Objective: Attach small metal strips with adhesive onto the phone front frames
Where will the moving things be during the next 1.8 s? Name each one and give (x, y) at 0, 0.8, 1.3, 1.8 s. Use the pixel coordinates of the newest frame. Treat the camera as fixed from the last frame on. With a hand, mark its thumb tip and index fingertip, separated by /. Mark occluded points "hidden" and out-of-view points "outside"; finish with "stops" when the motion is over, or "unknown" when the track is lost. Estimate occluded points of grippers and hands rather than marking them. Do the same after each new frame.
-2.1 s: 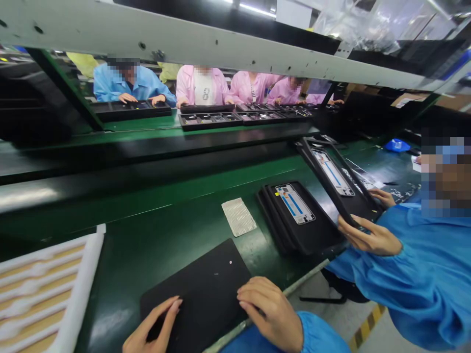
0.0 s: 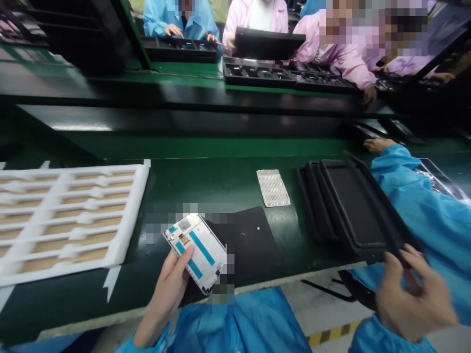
black rectangular tray rim: (366, 210) (365, 205) (376, 203) (414, 193)
right hand: (380, 252)/(399, 246) (373, 244)/(401, 236) (424, 232)/(437, 233) (412, 228)/(416, 234)

